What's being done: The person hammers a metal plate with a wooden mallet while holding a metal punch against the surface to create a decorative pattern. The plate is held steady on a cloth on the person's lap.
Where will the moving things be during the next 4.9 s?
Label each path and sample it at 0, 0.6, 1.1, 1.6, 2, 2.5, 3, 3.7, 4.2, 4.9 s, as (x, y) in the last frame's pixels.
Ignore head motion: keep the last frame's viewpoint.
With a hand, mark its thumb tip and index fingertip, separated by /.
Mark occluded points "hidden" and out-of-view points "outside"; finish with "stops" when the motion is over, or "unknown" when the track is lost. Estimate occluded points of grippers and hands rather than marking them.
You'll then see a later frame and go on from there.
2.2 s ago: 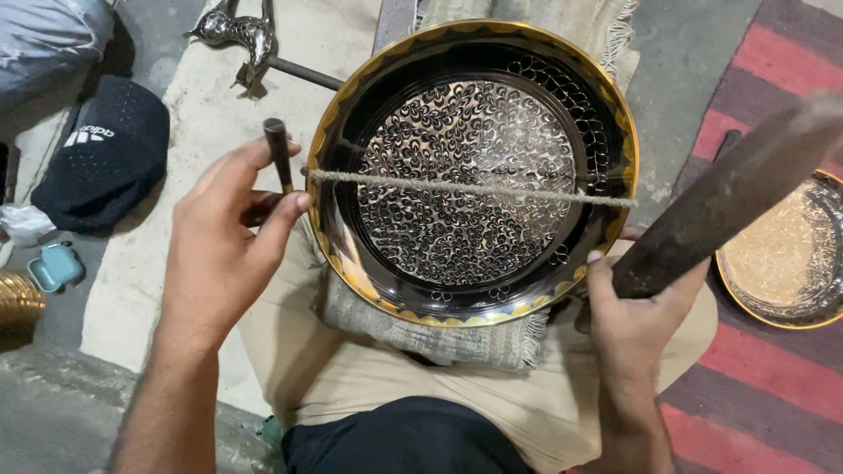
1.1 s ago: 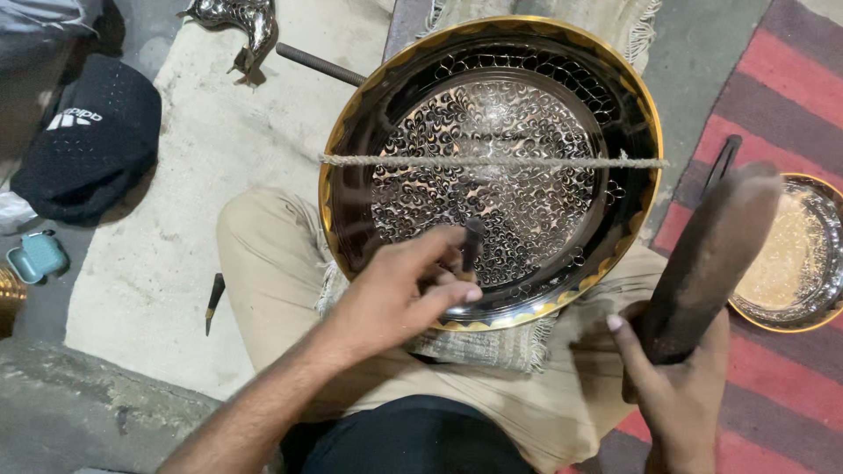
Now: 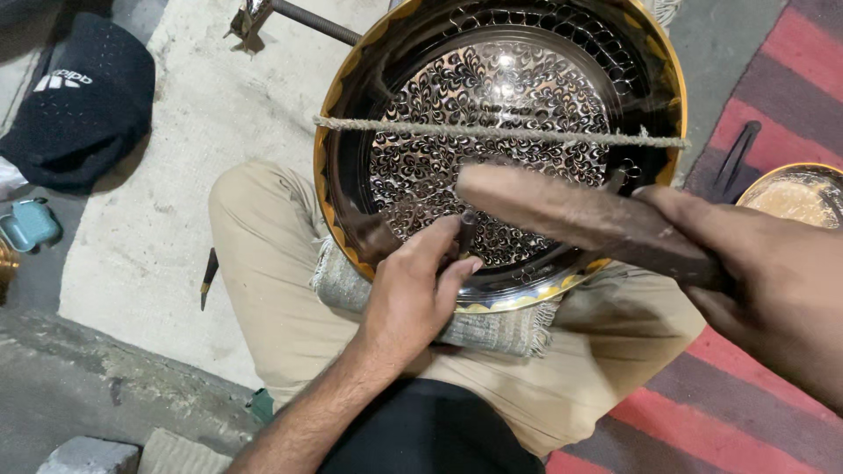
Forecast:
wooden mallet stick: (599, 226) (619, 265) (639, 322) (653, 371) (608, 360) (659, 323) (562, 234) (544, 208) (533, 191) (495, 214)
dark metal punch: (465, 234) (500, 235) (526, 270) (524, 301) (515, 283) (507, 282) (443, 248) (445, 250) (439, 240) (410, 261)
left hand: (473, 263)/(457, 223) (492, 274)/(509, 227) (497, 293)/(531, 260) (493, 313)/(534, 294) (488, 300)/(522, 277) (478, 294)/(509, 272) (447, 277)/(433, 247) (455, 275)/(441, 232) (453, 270)/(432, 233) (439, 271)/(410, 259)
right hand: (671, 280)/(647, 199) (661, 320)/(689, 256) (616, 373)/(663, 327) (576, 389)/(623, 371) (563, 396)/(620, 371) (572, 359)/(617, 331) (630, 292)/(618, 219) (635, 257)/(601, 186) (604, 239)/(590, 158) (602, 222)/(551, 172)

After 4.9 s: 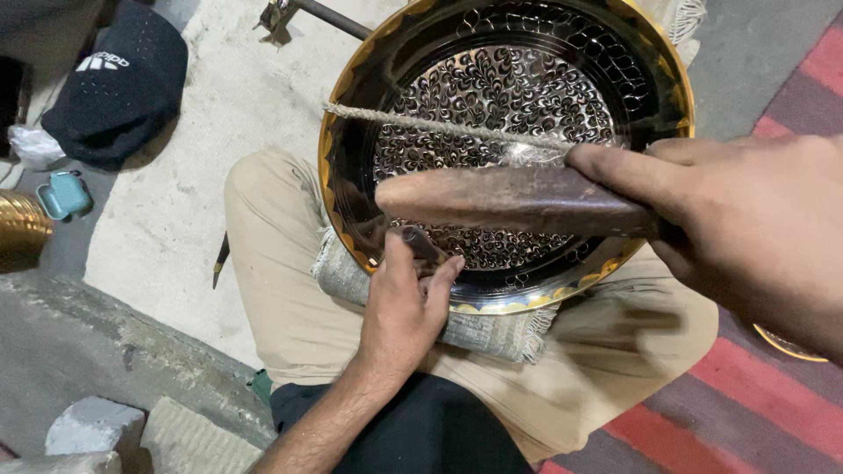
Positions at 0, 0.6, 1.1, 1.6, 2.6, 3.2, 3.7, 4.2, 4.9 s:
wooden mallet stick: (524, 201) (519, 207) (607, 243) (662, 338) (609, 365) (663, 217) (563, 236) (565, 208) (531, 189)
dark metal punch: (424, 248) (423, 252) (491, 248) (521, 284) (478, 263) (472, 261) (450, 248) (446, 240) (434, 241)
left hand: (455, 262)/(424, 245) (455, 264)/(420, 248) (485, 279)/(492, 233) (492, 307)/(528, 271) (467, 296)/(485, 250) (458, 287)/(468, 249) (446, 275)/(442, 237) (443, 271)/(437, 231) (444, 272)/(427, 246)
right hand: (651, 217)/(594, 156) (658, 234)/(592, 157) (656, 301)/(668, 226) (613, 379)/(657, 354) (560, 401)/(612, 378) (611, 309)/(634, 268) (625, 295)/(624, 246) (608, 285)/(617, 208) (609, 250)/(576, 172)

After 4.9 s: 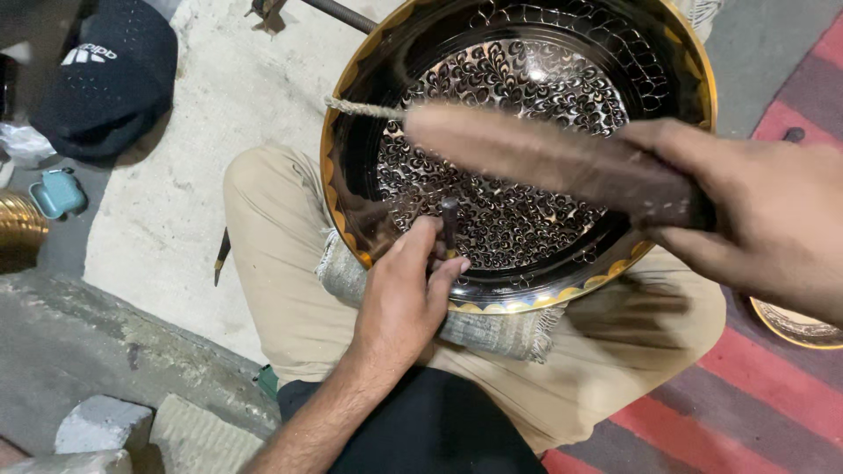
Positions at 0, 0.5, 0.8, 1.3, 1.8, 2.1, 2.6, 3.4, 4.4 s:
black engraved metal plate with gold rim: (518, 140) (518, 140) (518, 140) (518, 140) (518, 140) (518, 140) (518, 140) (504, 158) (481, 153)
wooden mallet stick: (560, 165) (529, 190) (515, 185) (584, 205) (614, 239) (680, 247) (679, 342) (710, 210) (742, 129)
dark metal punch: (449, 226) (426, 235) (421, 237) (466, 230) (481, 239) (505, 244) (535, 292) (294, 106) (257, 91)
left hand: (461, 261)/(442, 233) (453, 262)/(421, 255) (454, 264)/(420, 254) (472, 264)/(453, 217) (484, 269)/(482, 222) (494, 280)/(505, 230) (500, 306)/(537, 287) (317, 155)/(312, 99) (288, 144)/(274, 103)
right hand: (653, 232)/(614, 143) (632, 227)/(589, 142) (632, 237)/(585, 137) (662, 264)/(646, 178) (680, 288)/(681, 210) (665, 338)/(687, 268) (612, 385)/(648, 352) (605, 261)/(691, 241) (619, 205)/(693, 152)

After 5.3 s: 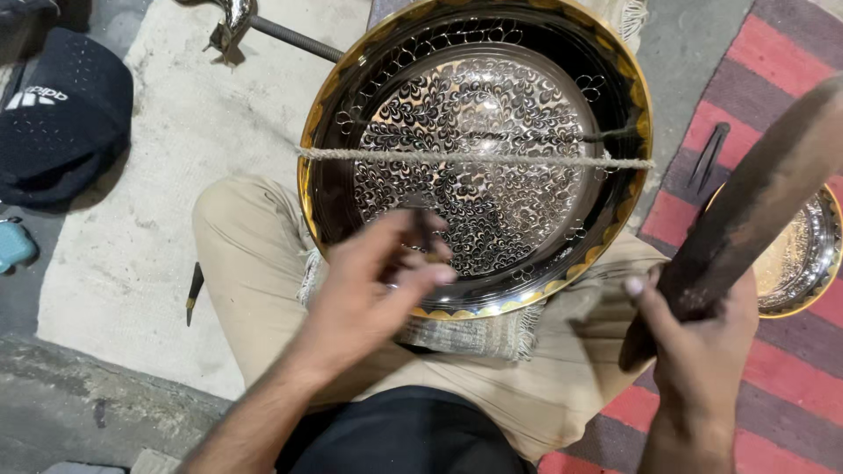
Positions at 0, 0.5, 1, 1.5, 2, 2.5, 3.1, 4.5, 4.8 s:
wooden mallet stick: (744, 217) (644, 257) (689, 185) (643, 202) (674, 244) (658, 342) (639, 372) (569, 231) (588, 239)
dark metal punch: (424, 237) (508, 251) (510, 253) (483, 256) (523, 262) (552, 287) (548, 289) (456, 273) (417, 265)
left hand: (443, 273)/(433, 230) (505, 278)/(507, 231) (511, 277)/(505, 229) (494, 276)/(475, 237) (518, 286)/(527, 241) (523, 308)/(558, 277) (522, 312)/(559, 284) (479, 290)/(448, 266) (452, 291)/(419, 254)
right hand: (636, 282)/(686, 261) (637, 328)/(660, 267) (690, 282)/(705, 201) (680, 272)/(673, 184) (689, 311)/(707, 235) (635, 381)/(677, 334) (597, 400)/(660, 373) (704, 260)/(639, 189) (634, 301)/(646, 228)

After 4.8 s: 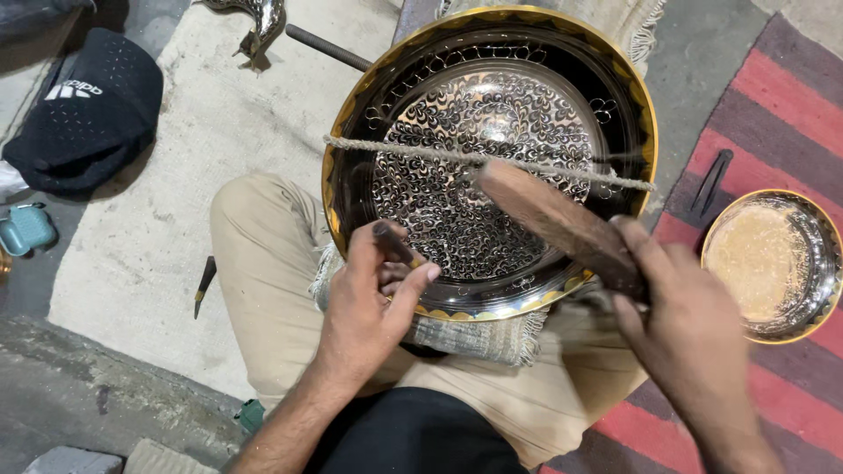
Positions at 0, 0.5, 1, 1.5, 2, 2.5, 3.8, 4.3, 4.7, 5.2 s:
wooden mallet stick: (566, 230) (553, 256) (574, 233) (537, 217) (517, 190) (525, 184) (596, 368) (557, 327) (607, 259) (547, 248)
dark metal punch: (398, 246) (436, 258) (442, 249) (439, 251) (424, 264) (423, 269) (507, 313) (478, 269) (479, 266) (444, 255)
left hand: (431, 273)/(401, 236) (449, 279)/(427, 233) (455, 270)/(433, 221) (456, 272)/(432, 229) (450, 277)/(416, 255) (451, 280)/(416, 254) (479, 319)/(517, 303) (461, 295)/(478, 252) (464, 293)/(480, 252) (447, 283)/(437, 249)
right hand: (610, 294)/(621, 220) (547, 321)/(574, 271) (637, 281)/(636, 217) (632, 242)/(599, 157) (623, 238)/(571, 169) (603, 239)/(565, 156) (556, 393)/(608, 363) (549, 378)/(591, 335) (577, 334)/(605, 276) (601, 298)/(596, 225)

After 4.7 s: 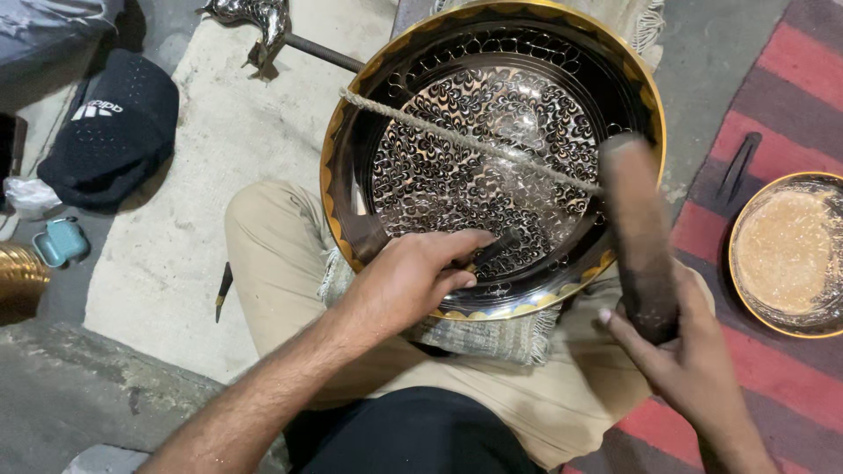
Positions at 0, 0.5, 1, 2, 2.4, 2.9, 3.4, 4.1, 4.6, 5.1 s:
wooden mallet stick: (641, 240) (570, 229) (548, 207) (640, 239) (632, 314) (621, 343) (663, 197) (702, 143) (759, 163) (766, 112)
dark metal punch: (490, 250) (450, 240) (424, 250) (474, 240) (510, 275) (513, 251) (290, 115) (319, 142) (312, 124) (302, 86)
left hand: (475, 282)/(491, 235) (455, 271)/(443, 233) (448, 270)/(423, 242) (469, 273)/(472, 228) (481, 296)/(514, 263) (489, 275)/(521, 240) (310, 165)/(291, 109) (331, 185)/(311, 125) (340, 169)/(326, 117) (339, 129)/(320, 82)
right hand: (608, 326)/(639, 259) (635, 284)/(627, 200) (642, 251)/(602, 166) (653, 321)/(652, 241) (614, 363)/(654, 333) (559, 382)/(592, 364) (585, 261)/(644, 230) (626, 224)/(688, 149) (636, 233)/(703, 192) (657, 192)/(714, 158)

